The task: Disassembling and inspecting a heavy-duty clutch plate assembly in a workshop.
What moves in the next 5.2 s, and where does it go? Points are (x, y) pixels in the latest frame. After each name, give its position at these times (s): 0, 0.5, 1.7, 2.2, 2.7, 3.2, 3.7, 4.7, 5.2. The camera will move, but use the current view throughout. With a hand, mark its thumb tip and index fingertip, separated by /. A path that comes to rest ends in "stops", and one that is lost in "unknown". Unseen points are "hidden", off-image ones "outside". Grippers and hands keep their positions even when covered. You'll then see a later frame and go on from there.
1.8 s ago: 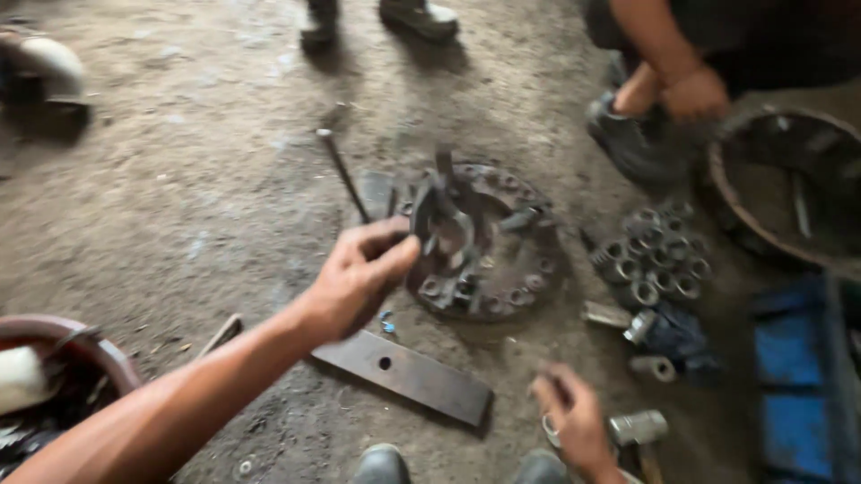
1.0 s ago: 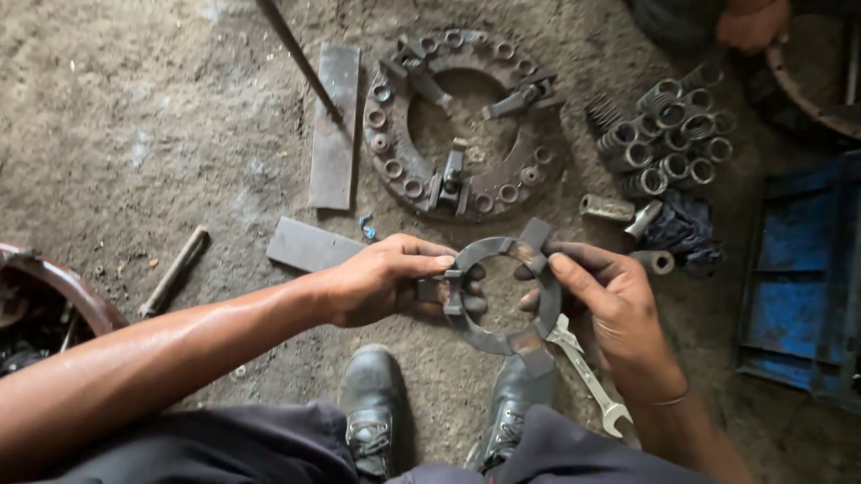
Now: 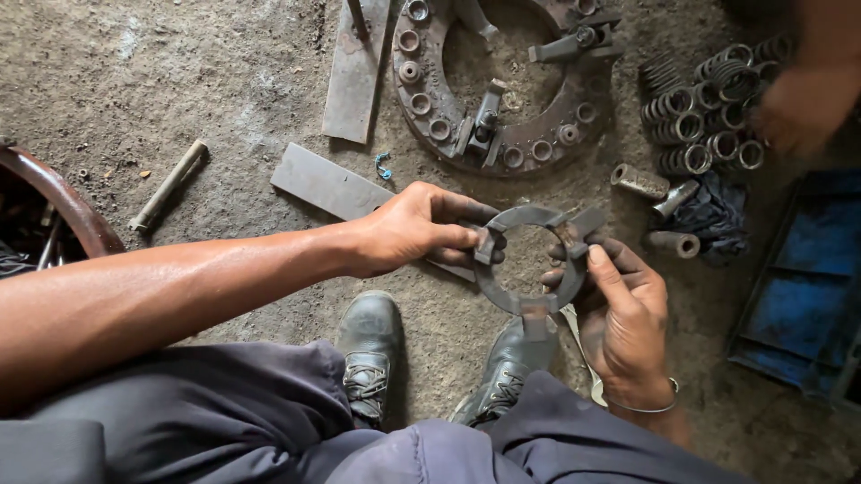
steel release ring with three lugs: (533, 261) (525, 269) (514, 222) (512, 225) (509, 226) (507, 241) (698, 266) (730, 224) (730, 224)
left hand: (480, 238)/(500, 218) (474, 246)/(496, 228) (464, 215)/(481, 198) (464, 220)/(481, 202) (460, 219)/(475, 210) (463, 240)/(471, 235) (462, 260)/(457, 259) (466, 290)/(463, 292) (460, 295)/(447, 304)
right hand: (598, 253)/(579, 240) (605, 246)/(573, 243) (543, 276)/(524, 265) (536, 269)/(529, 264) (550, 276)/(532, 264) (541, 278)/(528, 271) (724, 300)/(712, 299) (549, 427)/(497, 330) unknown

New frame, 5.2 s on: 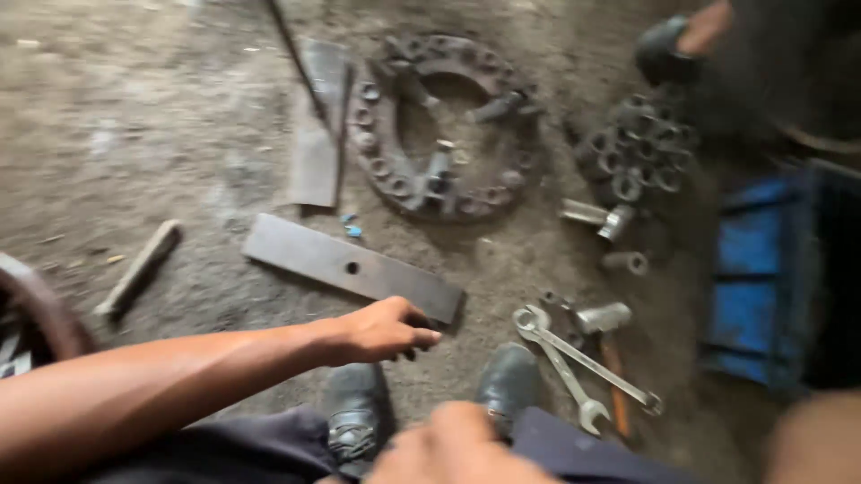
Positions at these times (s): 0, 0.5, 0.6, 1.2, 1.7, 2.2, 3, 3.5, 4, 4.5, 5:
green-handled screwdriver: hidden hidden hidden hidden hidden hidden (603, 289) (584, 299) (515, 273) (459, 255) (457, 254)
left hand: (440, 339)/(429, 350) (455, 356)/(451, 357) (455, 357)/(452, 356) (434, 344)/(434, 341) (390, 251)/(384, 237) (427, 213)/(425, 196) (427, 222)/(423, 206) (427, 218)/(429, 204) (435, 218)/(433, 200) (428, 219)/(419, 201) (428, 219)/(419, 201)

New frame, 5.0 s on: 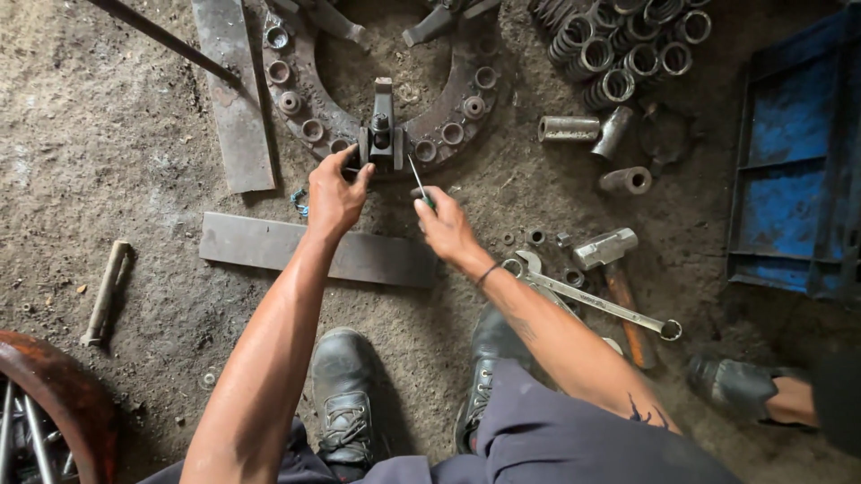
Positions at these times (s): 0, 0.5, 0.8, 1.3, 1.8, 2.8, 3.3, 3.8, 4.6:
green-handled screwdriver: (424, 194) (426, 192) (423, 187) (416, 175) (423, 189) (436, 217) (432, 216) (433, 169) (421, 142)
left hand: (370, 165)/(355, 144) (371, 167)/(358, 145) (373, 167)/(359, 144) (374, 163)/(360, 142) (376, 158)/(361, 137) (414, 164)/(385, 113) (408, 169)/(388, 130) (382, 150)/(378, 105) (377, 140)/(365, 108)
right hand: (416, 202)/(411, 195) (427, 184)/(415, 194) (418, 190)/(414, 201) (417, 170)/(411, 187) (454, 95)/(456, 85) (432, 217)/(428, 229) (429, 220)/(424, 230) (414, 177)/(415, 174) (408, 152)/(412, 145)

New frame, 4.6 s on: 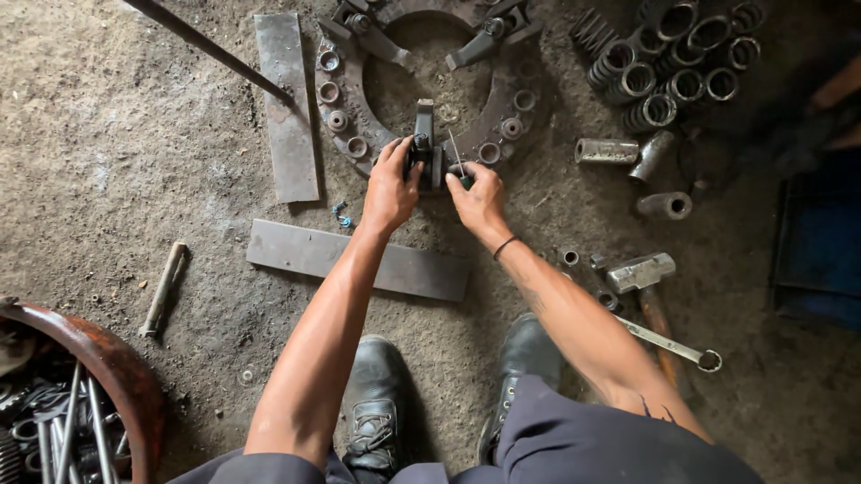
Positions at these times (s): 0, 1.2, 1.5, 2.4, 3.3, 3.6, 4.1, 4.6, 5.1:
green-handled screwdriver: (461, 167) (505, 210) (517, 223) stops
double open-ended wrench: (574, 300) (574, 300) (574, 300) (574, 300) (602, 341) (616, 333) (498, 297) (497, 290) (475, 261)
long double ring spanner: (639, 331) (639, 331) (639, 331) (637, 341) (695, 329) stops
left hand: (419, 164)/(409, 135) (441, 176)/(408, 136) (456, 185)/(443, 134) (457, 180)/(454, 169) (455, 179)/(452, 166) (438, 173)/(428, 125) (409, 173)/(405, 160) (402, 169)/(395, 176) (399, 175)/(397, 170)
right hand: (448, 176)/(453, 170) (496, 225)/(516, 198) (502, 246)/(518, 225) (615, 335)/(623, 319) (586, 340)/(599, 316) (592, 336)/(609, 321) (492, 279)/(491, 279) (488, 271)/(486, 271) (470, 248)/(477, 220)

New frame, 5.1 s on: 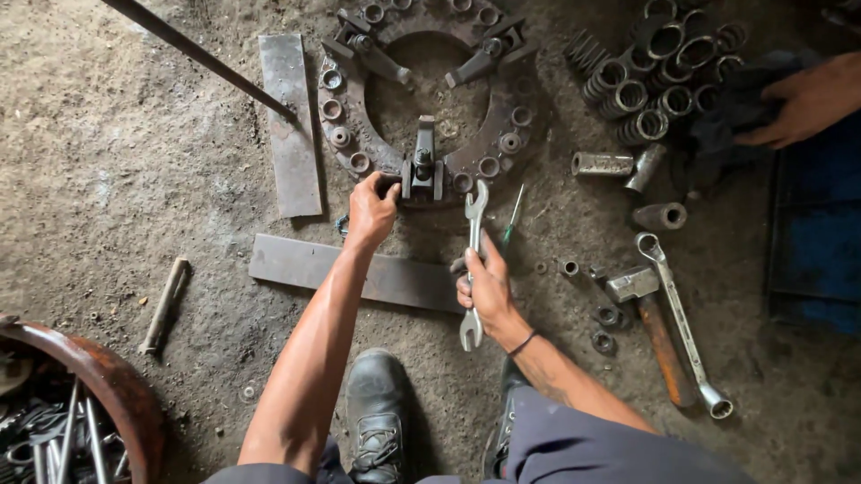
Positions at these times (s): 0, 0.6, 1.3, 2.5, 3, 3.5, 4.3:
double open-ended wrench: (474, 265) (461, 252) (476, 243) (475, 233) (479, 233) (483, 234) (503, 256)
left hand: (398, 184)/(396, 180) (397, 184)/(390, 184) (399, 178)/(391, 189) (398, 174)/(393, 180) (400, 178)/(398, 181) (397, 175)/(389, 176) (442, 192)/(439, 186)
right hand: (468, 252)/(474, 225) (466, 244)/(452, 248) (468, 242)/(466, 237) (462, 251)/(479, 220) (467, 253)/(485, 214) (474, 252)/(490, 218) (482, 275)/(496, 241)

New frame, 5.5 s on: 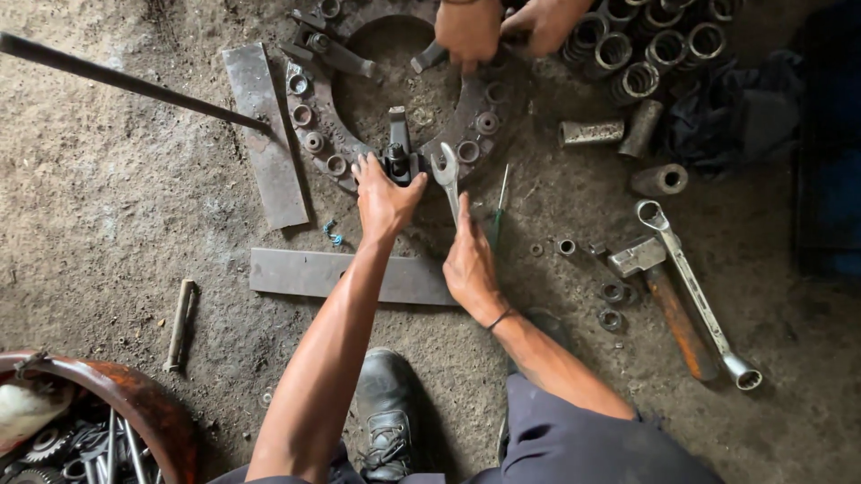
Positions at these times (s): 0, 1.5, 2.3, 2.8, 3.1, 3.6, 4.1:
double open-ended wrench: (456, 218) (457, 226) (449, 230) (448, 233) (461, 225) (458, 230) (451, 246)
right hand: (458, 242)/(471, 192) (454, 247)/(471, 202) (450, 253)/(464, 204) (450, 255)/(465, 207) (458, 236)/(475, 194) (455, 240)/(472, 198) (449, 253)/(466, 214)

